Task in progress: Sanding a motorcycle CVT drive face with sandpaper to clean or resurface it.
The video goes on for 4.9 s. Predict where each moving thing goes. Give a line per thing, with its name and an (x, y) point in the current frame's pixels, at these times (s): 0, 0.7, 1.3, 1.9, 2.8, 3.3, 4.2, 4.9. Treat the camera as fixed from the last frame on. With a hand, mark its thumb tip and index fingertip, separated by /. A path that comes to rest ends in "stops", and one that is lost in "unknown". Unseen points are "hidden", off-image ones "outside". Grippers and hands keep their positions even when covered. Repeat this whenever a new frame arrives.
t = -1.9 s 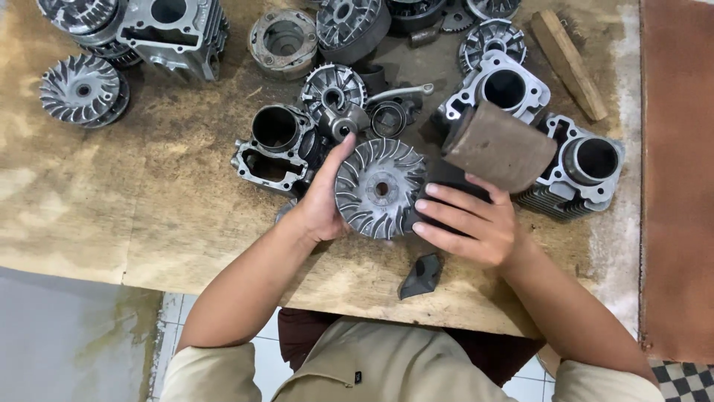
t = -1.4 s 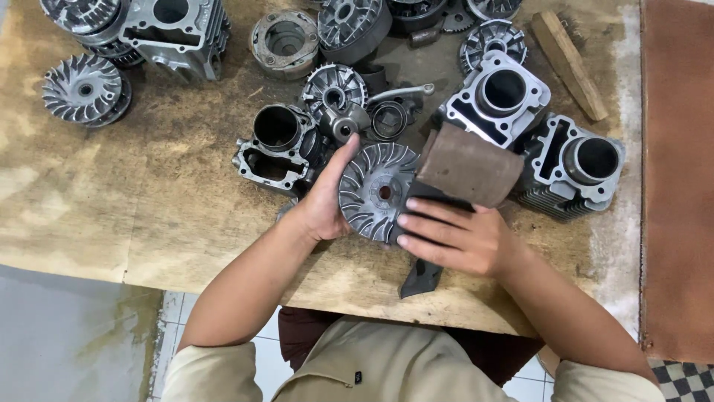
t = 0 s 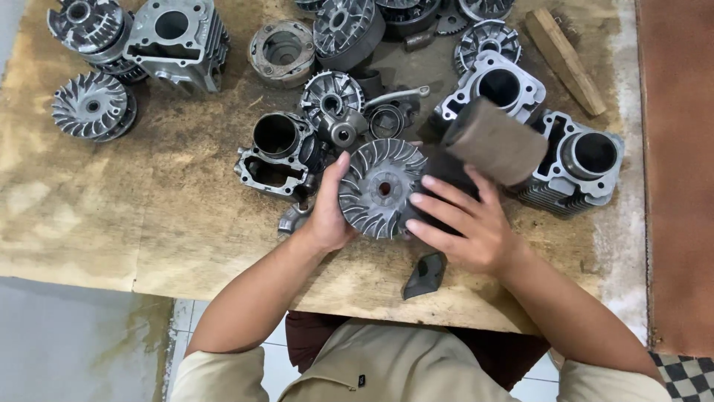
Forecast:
curled brown-backed sandpaper sheet: (477, 160) (450, 188) (450, 194) (452, 184) (449, 190) (447, 185) (447, 190) (443, 191)
left hand: (344, 149)/(389, 141) (345, 151)/(389, 137) (341, 149)/(389, 134) (341, 158)/(377, 144) (355, 162)/(390, 120) (334, 150)/(381, 122) (342, 151)/(383, 134) (328, 142)/(383, 136)
right hand: (439, 238)/(406, 225) (409, 259)/(388, 249) (412, 248)/(388, 238) (409, 248)/(389, 239) (408, 255)/(386, 245) (409, 245)/(388, 234) (413, 247)/(388, 230) (402, 259)/(377, 248)

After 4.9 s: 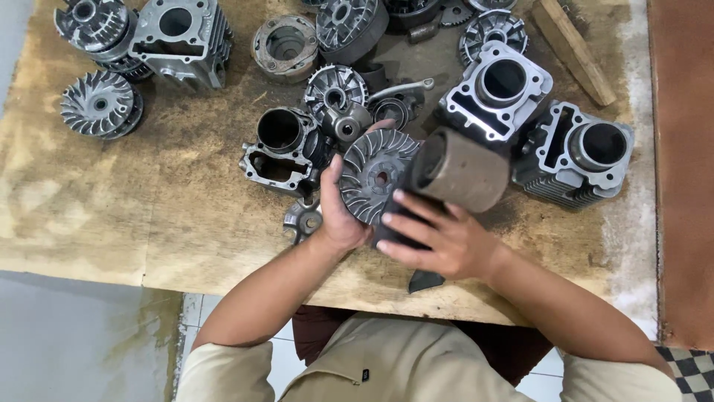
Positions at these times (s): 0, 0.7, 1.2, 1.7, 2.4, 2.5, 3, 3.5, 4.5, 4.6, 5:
finned metal CVT drive face: (382, 178) (383, 176) (382, 177) (377, 174) (371, 153) (374, 160) (375, 178) (377, 178) (378, 171) stops
curled brown-backed sandpaper sheet: (444, 186) (446, 185) (445, 185) (519, 163) (460, 181) (450, 194) (440, 199) (439, 197) (449, 195) (456, 195) (449, 195)
left hand: (326, 140)/(383, 133) (329, 150)/(381, 144) (340, 169)/(377, 136) (316, 164)/(380, 115) (328, 169)/(337, 72) (332, 194)/(339, 82) (343, 230)/(348, 129) (353, 232)/(360, 132) (326, 197)/(371, 104) (322, 196)/(370, 104) (338, 191)/(384, 111)
right hand: (403, 256)/(379, 245) (400, 251)/(382, 240) (401, 245)/(380, 234) (463, 211)/(433, 202) (450, 215)/(443, 185) (440, 221)/(430, 185) (428, 222)/(411, 198) (426, 222)/(408, 205) (444, 225)/(424, 207) (446, 224)/(429, 204) (436, 225)/(415, 207)

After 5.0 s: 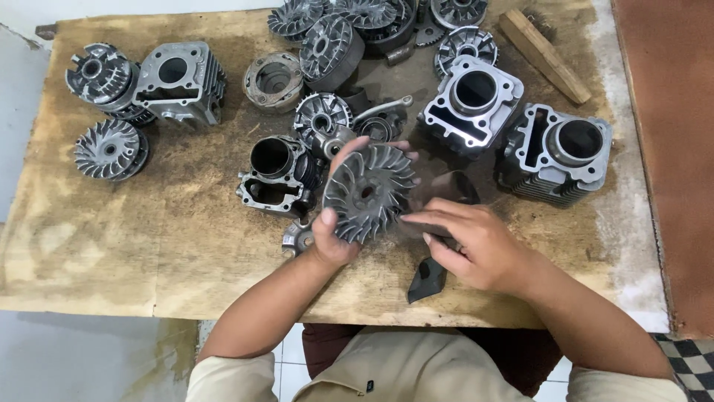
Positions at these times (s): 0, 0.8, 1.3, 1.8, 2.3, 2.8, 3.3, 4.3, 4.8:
finned metal CVT drive face: (368, 192) (348, 179) (351, 175) (361, 179) (352, 186) (362, 202) (359, 201) (356, 191) (366, 192)
curled brown-backed sandpaper sheet: (437, 207) (436, 214) (457, 186) (483, 172) (428, 219) (422, 224) (419, 229) (450, 192) (453, 190)
left hand: (328, 213)/(366, 135) (280, 192)/(340, 115) (281, 155)/(343, 111) (303, 154)/(365, 120) (295, 214)/(334, 123) (324, 244)/(339, 153) (329, 243)/(338, 155) (298, 202)/(350, 128) (312, 197)/(367, 129)
right hand: (428, 237)/(406, 221) (442, 240)/(421, 222) (464, 207)/(461, 185) (511, 165)/(507, 141) (426, 244)/(410, 222) (419, 242)/(397, 220) (417, 245)/(392, 228) (438, 219)/(415, 203) (436, 218)/(415, 203)

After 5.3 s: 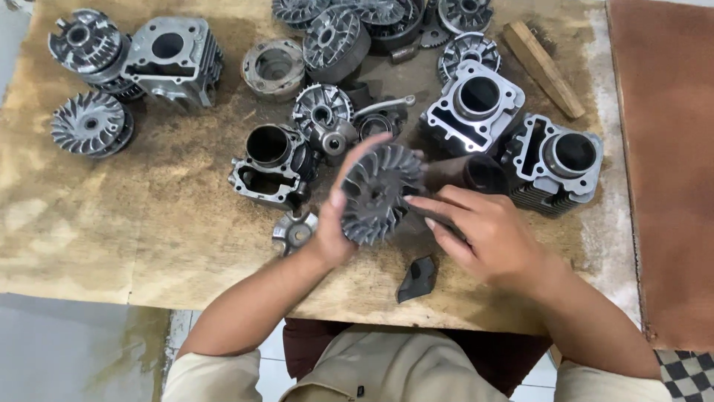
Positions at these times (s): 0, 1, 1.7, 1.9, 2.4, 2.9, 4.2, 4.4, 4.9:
finned metal CVT drive face: (380, 193) (367, 184) (374, 188) (377, 187) (368, 181) (378, 193) stops
curled brown-backed sandpaper sheet: (457, 188) (470, 192) (464, 197) (463, 195) (464, 198) (475, 194) (475, 190) (471, 187) (464, 190)
left hand: (337, 191)/(391, 131) (318, 151)/(374, 123) (335, 146)/(382, 126) (341, 146)/(387, 128) (340, 139)/(389, 122) (350, 152)/(406, 145) (349, 138)/(394, 140) (352, 140)/(395, 146) (358, 138)/(394, 153)
right hand: (434, 220)/(411, 200) (454, 220)/(428, 205) (440, 225)/(418, 212) (436, 225)/(417, 206) (442, 228)/(425, 216) (461, 235)/(427, 208) (456, 221)/(433, 212) (446, 223)/(429, 213) (437, 224)/(420, 211)

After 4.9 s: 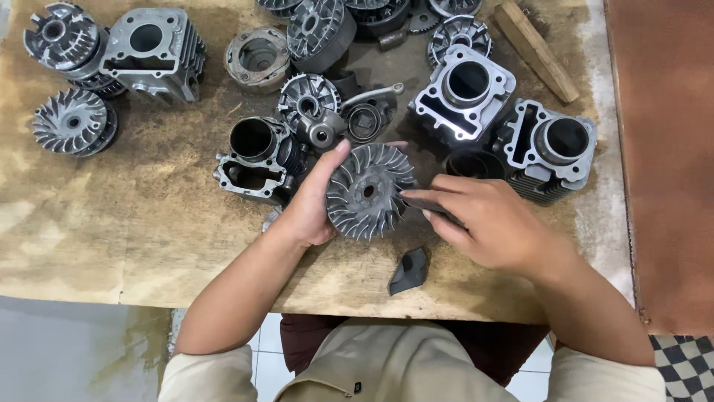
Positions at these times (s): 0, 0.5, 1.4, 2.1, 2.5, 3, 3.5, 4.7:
finned metal CVT drive face: (369, 191) (347, 178) (364, 199) (335, 164) (351, 162) (372, 175) stops
curled brown-backed sandpaper sheet: (455, 182) (451, 184) (442, 184) (452, 181) (457, 153) (432, 176) (419, 183) (428, 192)
left hand: (345, 131)/(385, 145) (321, 115)/(370, 122) (344, 137)/(383, 161) (283, 119)/(339, 100) (299, 149)/(350, 92) (324, 150)/(355, 133) (330, 160)/(364, 129) (324, 165)/(364, 134)
right hand: (429, 217)/(412, 204) (429, 218)/(412, 207) (420, 220)/(405, 205) (439, 206)/(417, 189) (410, 226)/(388, 194) (399, 236)/(384, 235) (383, 251)/(372, 248) (392, 248)/(367, 238)

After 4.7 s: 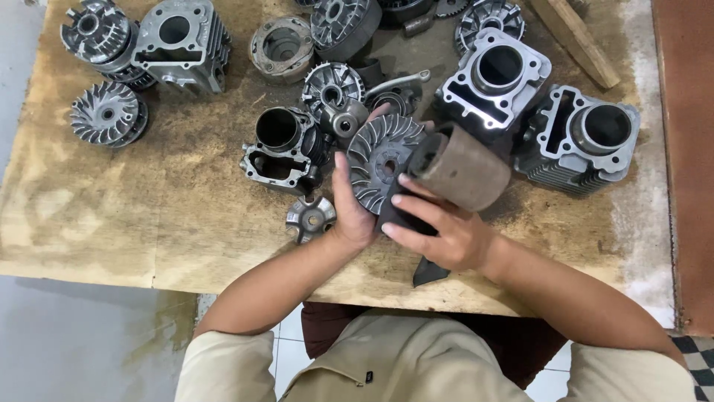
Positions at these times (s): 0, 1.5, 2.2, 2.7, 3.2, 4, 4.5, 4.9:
curled brown-backed sandpaper sheet: (446, 182) (446, 181) (460, 169) (444, 190) (442, 177) (441, 184) (468, 156) (437, 187)
left hand: (338, 156)/(380, 122) (338, 165)/(376, 137) (326, 147)/(376, 122) (344, 164)/(381, 118) (355, 170)/(390, 109) (348, 167)/(380, 128) (320, 133)/(381, 111) (349, 170)/(385, 107)
right hand: (408, 240)/(383, 229) (414, 258)/(377, 238) (412, 218)/(389, 205) (408, 251)/(378, 243) (406, 248)/(380, 239) (402, 240)/(377, 229) (418, 222)/(390, 206) (399, 250)/(374, 239)

